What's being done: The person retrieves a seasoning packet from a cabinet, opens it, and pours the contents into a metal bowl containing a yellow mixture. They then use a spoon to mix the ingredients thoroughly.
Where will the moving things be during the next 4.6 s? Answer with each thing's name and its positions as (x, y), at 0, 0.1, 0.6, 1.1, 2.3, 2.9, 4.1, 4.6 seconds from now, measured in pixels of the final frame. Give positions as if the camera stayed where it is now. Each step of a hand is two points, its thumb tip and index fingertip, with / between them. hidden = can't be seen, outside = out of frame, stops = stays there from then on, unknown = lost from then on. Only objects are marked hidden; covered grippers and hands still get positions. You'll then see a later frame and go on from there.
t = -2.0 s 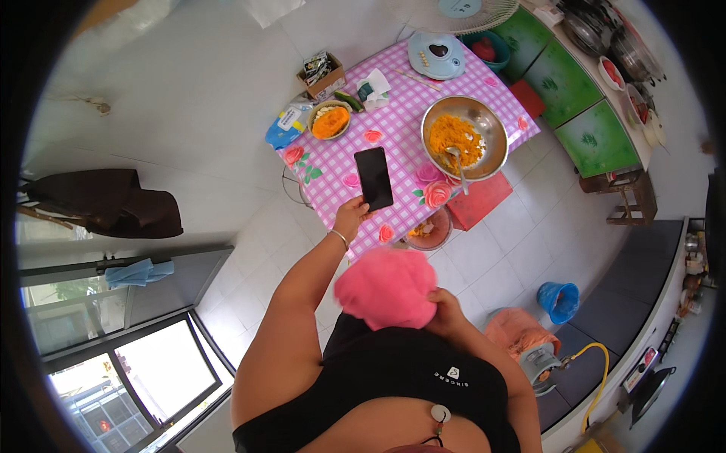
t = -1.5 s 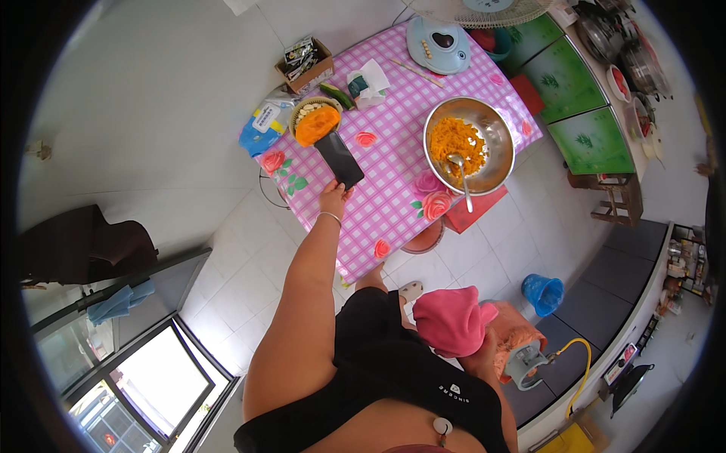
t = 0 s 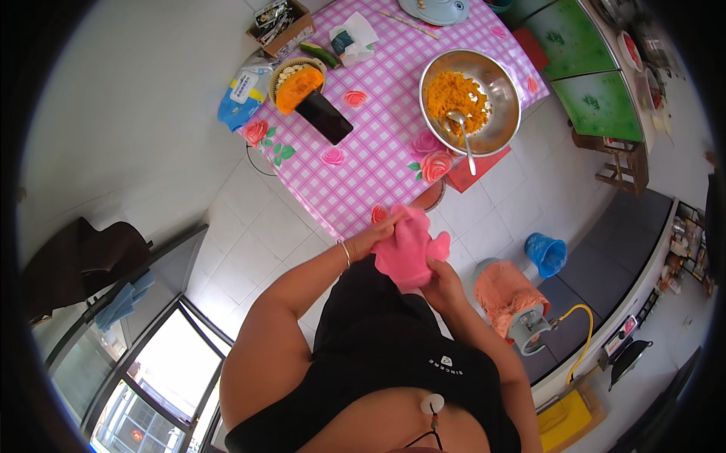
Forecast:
pink cloth: (408, 248) (407, 247) (355, 194) (364, 197) hidden hidden hidden hidden
left hand: (391, 228)/(402, 212) (395, 239)/(407, 225) (344, 209)/(341, 190) (387, 222)/(389, 197) (473, 364)/(485, 356) (451, 431)/(455, 428) outside outside
right hand: (430, 257)/(417, 250) (420, 252)/(407, 245) (420, 266)/(415, 264) (459, 324)/(455, 323) (421, 404)/(420, 400) (403, 449)/(403, 447) outside outside

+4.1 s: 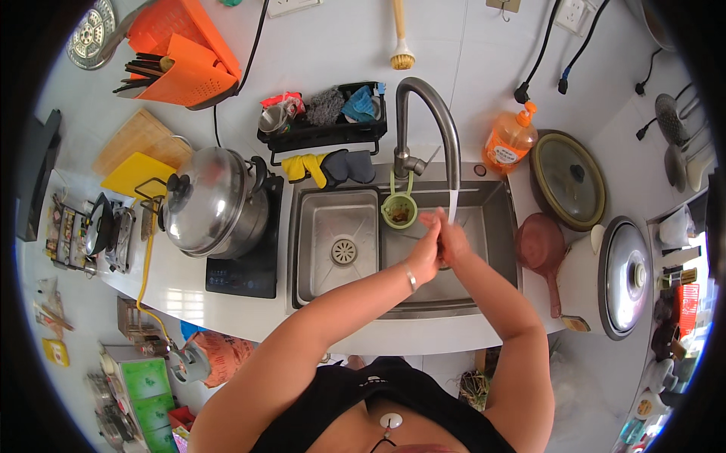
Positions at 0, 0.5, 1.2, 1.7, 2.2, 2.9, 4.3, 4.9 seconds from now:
left hand: (433, 220)/(447, 233) (453, 215)/(455, 223) (422, 241)/(413, 226) (221, 359)/(221, 349) outside outside outside outside
right hand: (438, 211)/(426, 213) (450, 169)/(444, 168) (419, 229)/(407, 225) (354, 251)/(360, 242) (192, 346)/(195, 345) outside outside outside

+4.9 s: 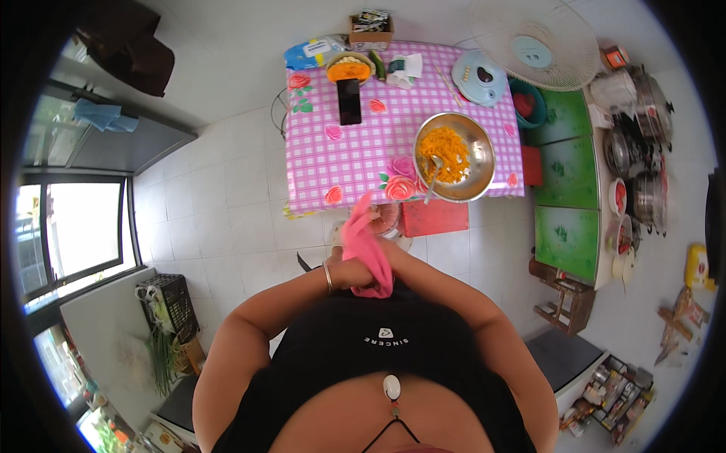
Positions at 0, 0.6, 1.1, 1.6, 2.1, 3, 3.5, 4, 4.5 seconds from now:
pink cloth: (365, 249) (323, 256) (352, 234) (322, 198) (330, 194) (359, 247) (359, 247) hidden hidden
left hand: (373, 284)/(374, 282) (346, 254)/(355, 236) (336, 225)/(344, 223) (309, 163)/(310, 167) (311, 197)/(312, 194) (300, 228)/(299, 222) (378, 254)/(373, 250) (407, 245)/(403, 240) (515, 232)/(511, 228)
right hand: (359, 242)/(352, 239) (342, 241)/(326, 244) (330, 230)/(324, 230) (361, 255)/(367, 238) (412, 331)/(407, 331) (415, 352)/(411, 349) (432, 378)/(430, 374) (505, 388)/(504, 382) (495, 411)/(497, 408)

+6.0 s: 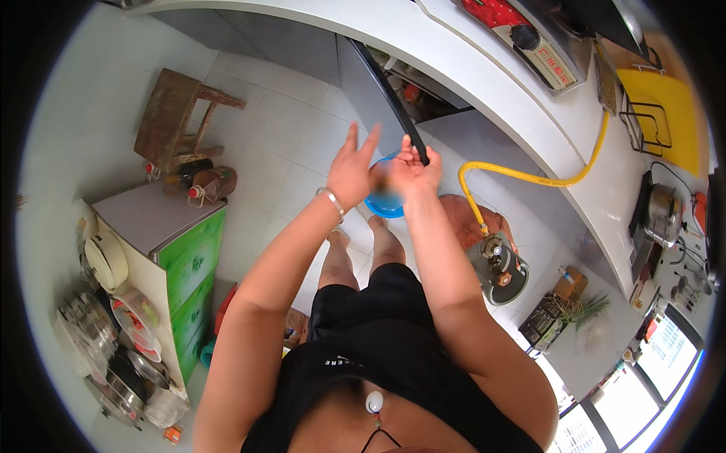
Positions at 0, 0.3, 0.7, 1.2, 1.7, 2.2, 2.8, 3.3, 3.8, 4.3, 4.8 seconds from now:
gray cabinet door: (382, 100) (375, 99) (362, 98) (325, 87) (325, 96) (314, 96) (318, 96) stops
left hand: (384, 163)/(376, 130) (414, 144)/(409, 123) (392, 149)/(388, 136) (304, 156)/(309, 121) (296, 151)/(296, 117) (285, 152)/(286, 118) (291, 156)/(289, 122) (300, 153)/(294, 120) (298, 155)/(294, 124) (294, 154)/(292, 121) (285, 150)/(285, 117)
right hand: (429, 146)/(418, 149) (416, 153)/(400, 143) (380, 204)/(374, 209) (383, 85)/(384, 72) (383, 48)/(388, 28) (362, 43)/(361, 31) (370, 43)/(370, 26) (377, 82)/(373, 64) (375, 73)/(374, 58) (379, 69)/(375, 57) (381, 61)/(378, 50)

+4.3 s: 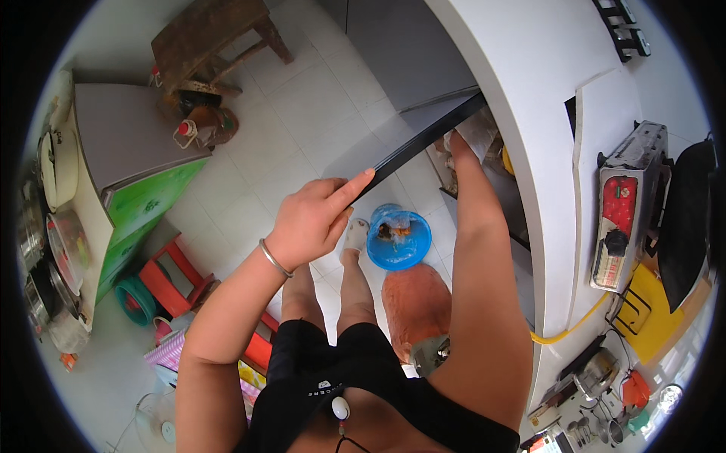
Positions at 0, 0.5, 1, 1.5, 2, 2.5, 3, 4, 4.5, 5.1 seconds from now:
gray cabinet door: (414, 145) (412, 144) (407, 125) (393, 117) (367, 126) stops
single yellow seasoning packet: hidden hidden hidden (483, 155) (437, 217) (387, 276) (419, 275) (412, 258) (447, 161) (450, 160)
strip of yellow seasoning packets: hidden hidden (478, 117) (468, 130) (406, 215) (344, 282) (313, 262) (403, 212) (467, 152) (458, 125)
left hand: (342, 211)/(369, 173) (336, 200)/(365, 164) (316, 168)/(350, 138) (310, 171)/(316, 141) (396, 217)/(405, 181) (372, 257)/(365, 258) (316, 225)/(311, 238) (390, 216)/(379, 184) (358, 153)/(327, 94) (362, 163)/(326, 97)
right hand: (454, 128)/(459, 114) (462, 123)/(467, 111) (485, 122)/(487, 118) (493, 163)/(496, 161) (455, 216)/(459, 211) (382, 262)/(381, 257) (429, 262)/(430, 258) (419, 221)/(418, 209) (467, 157)/(461, 154) (484, 114)/(479, 107)

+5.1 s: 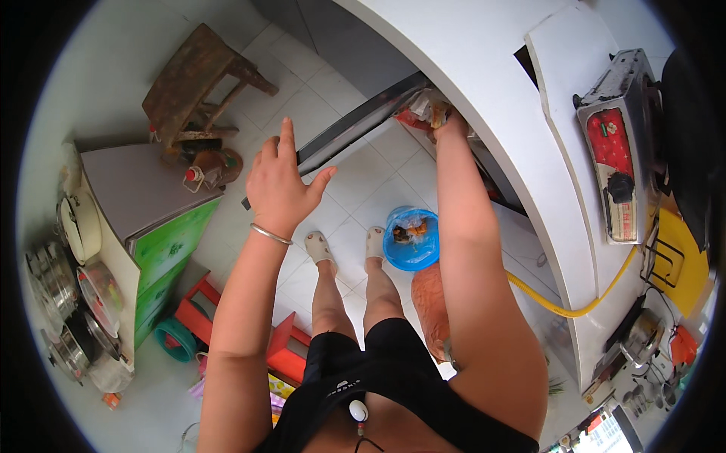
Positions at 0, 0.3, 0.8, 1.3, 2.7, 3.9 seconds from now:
gray cabinet door: (340, 136) (355, 136) (413, 187) (451, 162) hidden hidden
single yellow seasoning packet: (438, 149) (440, 148) (423, 304) (452, 336) (313, 432) outside
left hand: (333, 171)/(285, 121) (348, 186)/(304, 151) (431, 226)/(431, 219) (470, 211)/(480, 168) (414, 393)/(412, 388) (393, 423)/(394, 419)
right hand: (460, 95)/(454, 90) (457, 131)/(453, 130) (438, 277)/(430, 280) (466, 343)/(456, 336) (302, 432)/(305, 430) outside/(280, 452)

